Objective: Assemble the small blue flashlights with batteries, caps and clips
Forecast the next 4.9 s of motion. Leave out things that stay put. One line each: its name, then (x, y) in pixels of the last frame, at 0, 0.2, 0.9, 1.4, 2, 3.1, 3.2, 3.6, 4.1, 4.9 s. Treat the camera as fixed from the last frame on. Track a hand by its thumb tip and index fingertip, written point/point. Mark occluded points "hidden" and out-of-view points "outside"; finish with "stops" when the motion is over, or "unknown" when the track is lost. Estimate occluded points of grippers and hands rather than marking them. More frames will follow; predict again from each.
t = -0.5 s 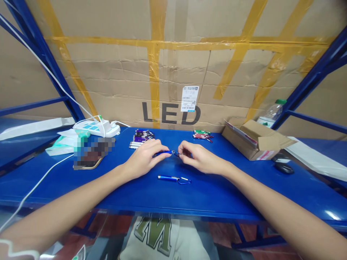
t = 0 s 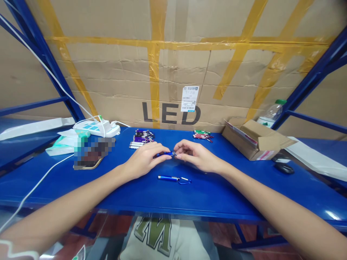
small blue flashlight: (165, 154) (165, 154) (165, 155) (165, 154) (162, 150) (168, 167) (168, 168) (169, 168) stops
blue carabiner clip: (176, 153) (174, 152) (176, 152) (176, 152) (176, 151) (181, 167) (181, 167) (181, 169) (184, 174) (186, 175)
left hand: (170, 157)/(170, 153) (169, 157)/(171, 153) (169, 158)/(171, 154) (171, 158)/(171, 154) (168, 152)/(169, 149) (171, 171)/(172, 167) (172, 171)/(173, 168) (172, 172)/(173, 168) (172, 171)/(172, 171) (170, 158)/(164, 165)
right hand: (176, 156)/(175, 152) (176, 155)/(171, 150) (176, 155)/(173, 151) (176, 154)/(171, 151) (178, 153)/(172, 148) (181, 172)/(181, 170) (182, 172)/(182, 170) (182, 173)/(183, 171) (183, 172)/(183, 174) (181, 153)/(181, 158)

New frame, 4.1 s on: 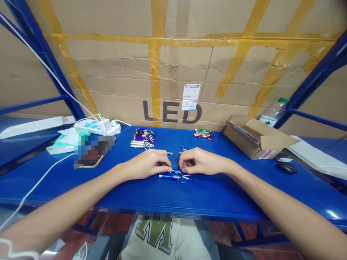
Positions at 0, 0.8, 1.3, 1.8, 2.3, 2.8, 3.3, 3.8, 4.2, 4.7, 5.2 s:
small blue flashlight: (169, 153) (168, 153) (165, 153) (165, 153) (162, 147) (164, 152) (167, 155) (167, 155) (168, 153) (166, 151) (165, 149)
left hand: (173, 170)/(173, 170) (171, 157)/(165, 163) (165, 153)/(165, 150) (163, 154)/(163, 153) (166, 151)/(165, 149) (171, 157)/(170, 153) (171, 159)/(173, 156) (172, 159)/(174, 157) (171, 156)/(173, 154) (170, 153)/(172, 152) (169, 152)/(170, 149)
right hand: (184, 171)/(184, 173) (182, 152)/(182, 157) (183, 151)/(178, 149) (182, 155)/(171, 152) (181, 159)/(176, 160) (180, 163)/(175, 160) (179, 154)/(175, 148) (177, 155)/(173, 148) (178, 154)/(175, 149) (178, 157)/(174, 157) (183, 150)/(177, 147)

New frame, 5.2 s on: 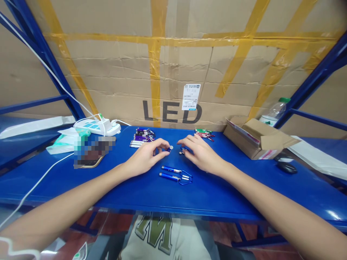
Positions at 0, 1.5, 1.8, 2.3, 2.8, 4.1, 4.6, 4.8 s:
silver button battery: (181, 152) (174, 153) (173, 154) (172, 153) hidden hidden hidden hidden
right hand: (183, 150)/(177, 147) (178, 155)/(171, 142) (177, 157)/(170, 146) (179, 155)/(174, 150) (177, 160)/(167, 150) (188, 152)/(180, 152) (185, 153)/(179, 152) (180, 150)/(174, 145)

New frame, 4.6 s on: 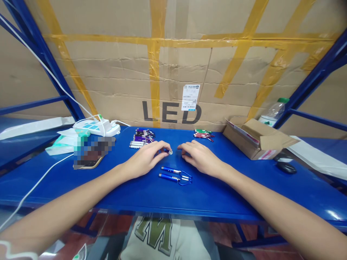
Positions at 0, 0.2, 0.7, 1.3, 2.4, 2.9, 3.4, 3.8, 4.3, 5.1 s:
silver button battery: hidden (178, 150) (174, 153) hidden (171, 149) hidden hidden hidden hidden hidden
small flashlight end cap: hidden hidden hidden hidden (183, 151) (175, 151) (175, 152) (174, 152) stops
right hand: (185, 154)/(179, 152) (180, 151)/(174, 145) (178, 155)/(172, 150) (177, 157)/(172, 155) (186, 152)/(185, 155) (179, 152)/(174, 150) (179, 152)/(173, 149) (178, 153)/(172, 150) (177, 153)/(172, 150) (175, 153)/(174, 149)

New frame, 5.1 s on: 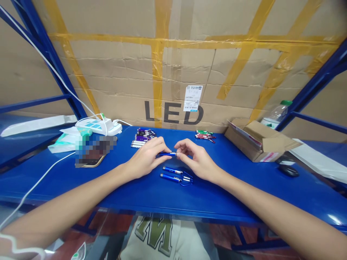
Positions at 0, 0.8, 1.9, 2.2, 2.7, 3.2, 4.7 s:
right hand: (177, 153)/(176, 150) (175, 152)/(180, 151) (176, 159)/(178, 153) (175, 155)/(179, 153) (175, 151)/(179, 156) (175, 153)/(179, 155) (176, 149)/(181, 159)

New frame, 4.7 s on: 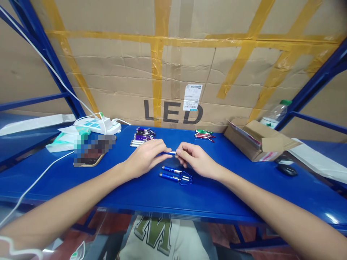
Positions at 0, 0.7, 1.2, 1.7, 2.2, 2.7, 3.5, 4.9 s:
blue carabiner clip: hidden hidden (185, 149) (185, 151) (186, 152) (181, 149) (177, 150) (178, 149)
right hand: (175, 149)/(180, 158) (177, 150)/(180, 158) (188, 146)/(188, 146) (189, 152)/(190, 155) (188, 154)/(190, 156) (185, 151)/(185, 152) (178, 153)/(173, 151) (178, 153)/(172, 151)

